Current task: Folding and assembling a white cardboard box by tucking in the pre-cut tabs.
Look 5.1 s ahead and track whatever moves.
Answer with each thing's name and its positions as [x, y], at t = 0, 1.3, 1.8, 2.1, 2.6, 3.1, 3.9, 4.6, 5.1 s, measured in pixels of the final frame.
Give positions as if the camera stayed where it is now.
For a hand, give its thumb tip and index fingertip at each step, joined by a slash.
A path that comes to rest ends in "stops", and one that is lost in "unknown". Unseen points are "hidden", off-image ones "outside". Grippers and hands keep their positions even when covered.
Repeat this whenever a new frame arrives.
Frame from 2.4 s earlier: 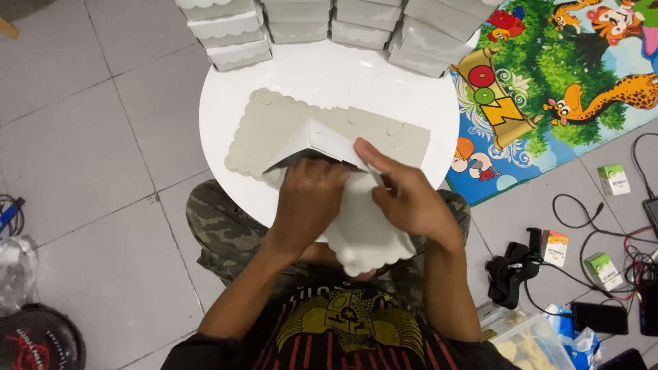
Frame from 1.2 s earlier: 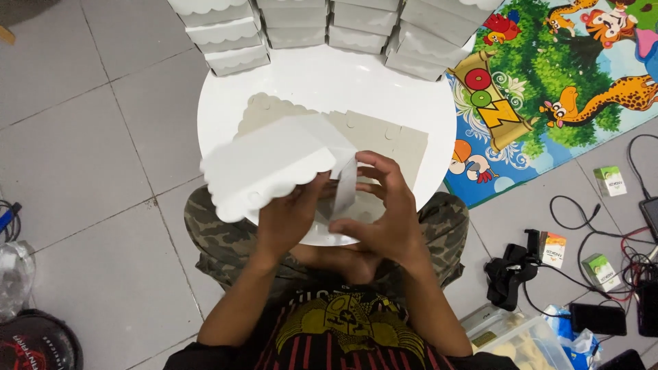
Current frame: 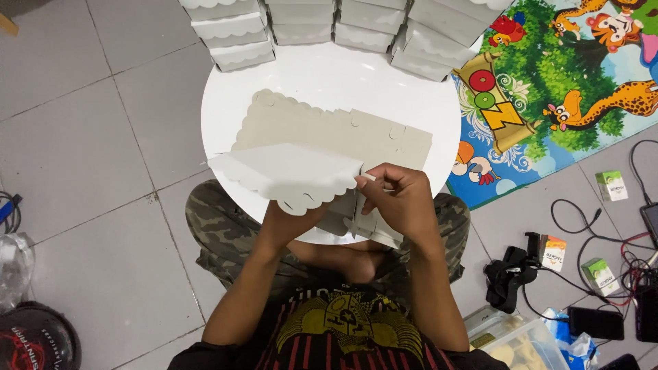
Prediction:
white scalloped cardboard box: [303, 185] [304, 186] [304, 183] [304, 179] [307, 188] [312, 184] [341, 160] [349, 155] [345, 172]
left hand: [329, 167]/[323, 177] [297, 192]/[295, 189] [295, 199]/[293, 193] [296, 201]/[294, 193] [303, 202]/[302, 191] [331, 201]/[332, 182] [321, 201]/[328, 204] [337, 195]/[340, 196] [367, 196]/[348, 168]
right hand: [360, 181]/[360, 186] [359, 183]/[366, 183] [359, 182]/[365, 184] [369, 186]/[370, 176] [369, 178]/[370, 178] [364, 179]/[372, 174] [392, 194]/[420, 137] [352, 203]/[399, 131] [350, 201]/[364, 163]

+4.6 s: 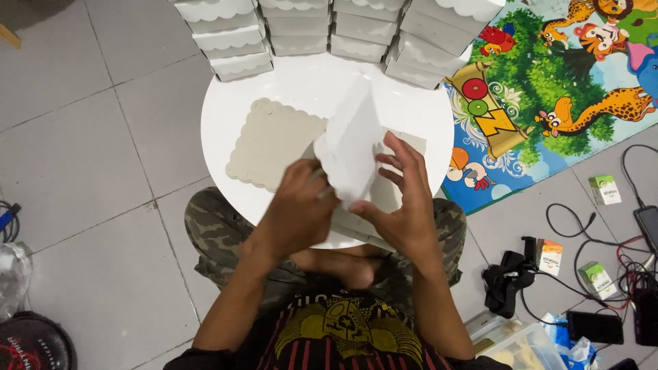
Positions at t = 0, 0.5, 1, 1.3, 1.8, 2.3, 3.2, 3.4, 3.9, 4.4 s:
white scalloped cardboard box: [344, 159] [340, 175] [343, 185] [349, 180] [344, 172] [345, 175] [347, 172] [344, 169] [337, 170] [345, 173]
left hand: [333, 199]/[336, 200] [361, 197]/[343, 171] [342, 170]/[344, 168] [357, 181]/[358, 172] [373, 186]/[372, 185] [368, 189]/[365, 189] [367, 191]/[362, 182] [358, 183]/[358, 175] [365, 185]/[369, 179] [370, 189]/[374, 179]
right hand: [347, 206]/[392, 135] [345, 204]/[358, 167] [379, 186]/[381, 176] [392, 184]/[392, 181] [384, 183]/[388, 183] [384, 185]/[385, 187] [381, 184]/[384, 183] [384, 185]/[389, 183] [383, 185]/[383, 187] [374, 191]/[380, 190]

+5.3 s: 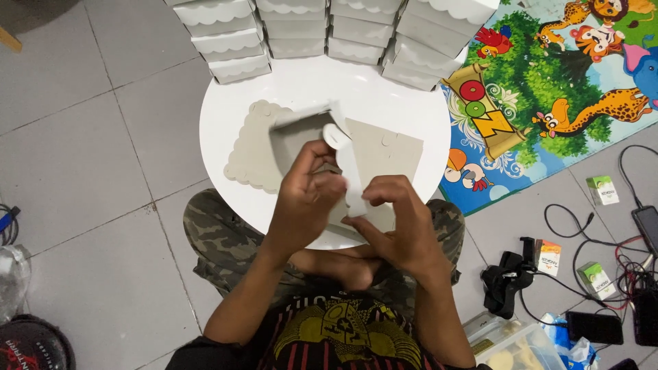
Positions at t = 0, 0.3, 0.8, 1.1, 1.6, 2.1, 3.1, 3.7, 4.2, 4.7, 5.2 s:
white scalloped cardboard box: [324, 149] [364, 128] [324, 138] [324, 140] [331, 130] [336, 126] [341, 123] [334, 132] [326, 152] [332, 182] [344, 163]
left hand: [348, 178]/[345, 149] [359, 201]/[367, 197] [357, 214]/[357, 218] [349, 205]/[350, 213] [349, 196]/[354, 204] [352, 191]/[357, 198] [361, 191]/[361, 186] [366, 197]/[366, 189] [365, 210]/[361, 218] [382, 195]/[377, 187] [303, 140]/[299, 147]
right hand: [351, 216]/[365, 190] [363, 213]/[364, 176] [369, 203]/[365, 200] [369, 199]/[369, 206] [362, 201]/[361, 205] [365, 196]/[364, 198] [364, 197]/[363, 201] [366, 194]/[364, 198] [360, 220]/[362, 187] [356, 243]/[384, 162] [365, 184]/[399, 127]

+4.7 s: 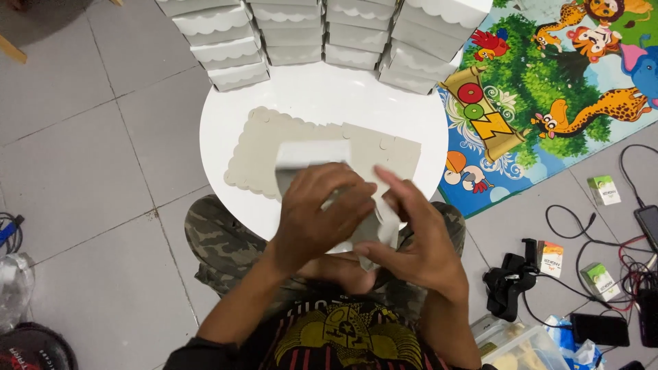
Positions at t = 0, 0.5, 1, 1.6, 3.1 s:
white scalloped cardboard box: [329, 185] [340, 166] [352, 162] [363, 151] [349, 169]
left hand: [379, 197]/[373, 190] [299, 144]/[295, 152] [311, 153]/[312, 122] [316, 132]/[326, 113] [322, 198]/[324, 163]
right hand: [354, 245]/[381, 165] [362, 187]/[395, 130] [398, 146]/[390, 133] [403, 141]/[394, 129] [366, 221]/[379, 162]

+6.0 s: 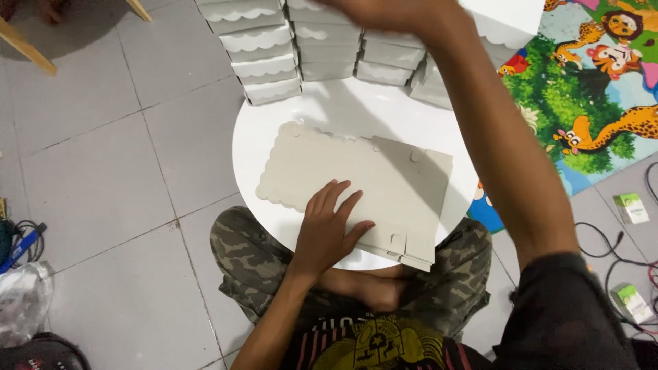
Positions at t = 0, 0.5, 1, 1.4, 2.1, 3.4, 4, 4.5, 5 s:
flat scalloped cardboard box blank: [355, 185] [365, 185] [378, 181] [436, 151] [500, 173] [408, 190] [405, 183] [406, 173] [417, 167]
flat scalloped cardboard box blank: hidden hidden [278, 195] [318, 152] [287, 163] [317, 162] stops
left hand: [373, 223]/[360, 193] [380, 254]/[368, 201] [354, 225]/[347, 199] [355, 235]/[338, 196] [334, 214]/[340, 227] [356, 252]/[344, 254] [405, 259]/[395, 223] [413, 258]/[400, 251] [402, 226]/[388, 230]

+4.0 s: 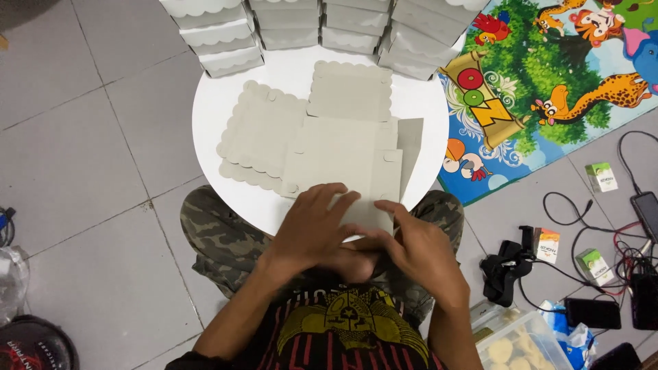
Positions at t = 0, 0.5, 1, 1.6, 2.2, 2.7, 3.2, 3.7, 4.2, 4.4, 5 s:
flat scalloped cardboard box blank: [344, 154] [347, 149] [348, 144] [351, 142] [350, 142] stops
left hand: [364, 233]/[356, 197] [373, 231]/[362, 224] [360, 200]/[347, 204] [359, 185]/[360, 197] [359, 188]/[360, 194] [352, 188]/[356, 195] [346, 183]/[349, 192] [355, 183]/[355, 190] [347, 180]/[349, 190] [355, 180]/[355, 190] [355, 177]/[357, 186]
right hand: [381, 231]/[380, 205] [395, 220]/[390, 210] [391, 195]/[398, 204] [376, 199]/[378, 206] [376, 198]/[378, 205] [376, 198]/[379, 206] [365, 197]/[369, 206] [366, 195]/[369, 203] [378, 191]/[375, 195] [367, 189]/[367, 192] [368, 189]/[369, 195]

